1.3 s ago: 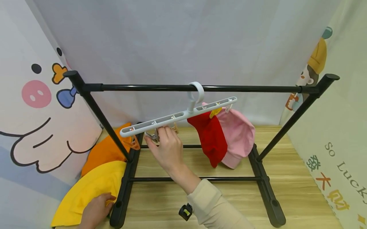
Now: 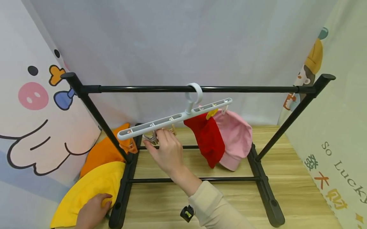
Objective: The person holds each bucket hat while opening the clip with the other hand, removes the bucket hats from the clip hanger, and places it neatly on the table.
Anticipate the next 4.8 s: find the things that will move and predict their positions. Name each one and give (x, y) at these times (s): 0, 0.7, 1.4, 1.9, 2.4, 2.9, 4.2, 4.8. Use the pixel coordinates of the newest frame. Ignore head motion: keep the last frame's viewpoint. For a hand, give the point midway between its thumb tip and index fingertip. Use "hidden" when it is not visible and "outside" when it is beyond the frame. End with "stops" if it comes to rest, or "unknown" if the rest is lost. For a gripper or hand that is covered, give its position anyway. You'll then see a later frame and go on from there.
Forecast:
red bucket hat: (209, 138) (209, 138) (209, 138) (209, 138) (209, 138) (209, 138) (201, 141) (201, 141)
left hand: (114, 196) (118, 179) (125, 173) (137, 165) (145, 162) (154, 157) (173, 150) (182, 147)
right hand: (149, 136) (147, 138) (148, 139) (159, 140) (172, 140) (181, 137) (206, 138) (209, 143)

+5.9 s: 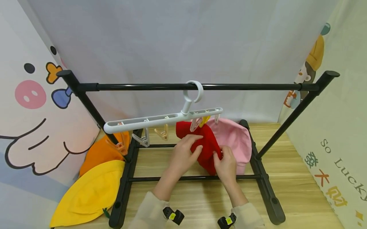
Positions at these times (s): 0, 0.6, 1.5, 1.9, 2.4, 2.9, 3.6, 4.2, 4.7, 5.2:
red bucket hat: (206, 143) (209, 144) (214, 148) (214, 150) (216, 149) (216, 150) (216, 150) (218, 150) (225, 150) (231, 149)
left hand: (199, 140) (202, 135) (201, 126) (201, 122) (204, 120) stops
right hand: (212, 148) (214, 145) (220, 146) (222, 147) (223, 147) (224, 148) (225, 147) (229, 144) (238, 143) (247, 142)

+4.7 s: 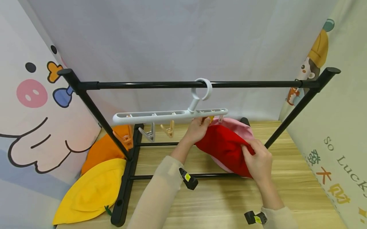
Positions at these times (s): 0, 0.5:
right hand: (238, 141) (247, 140)

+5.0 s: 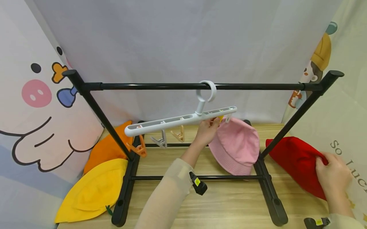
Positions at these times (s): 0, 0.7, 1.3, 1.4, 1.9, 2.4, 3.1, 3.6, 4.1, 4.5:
red bucket hat: (298, 162) (286, 152) (278, 161) (277, 163) (275, 162) (277, 157) (277, 153) (281, 156) (281, 152) hidden
right hand: (311, 153) (296, 144) (278, 153) (276, 154) (271, 160) (269, 159) (268, 155) (273, 168) (272, 164) unknown

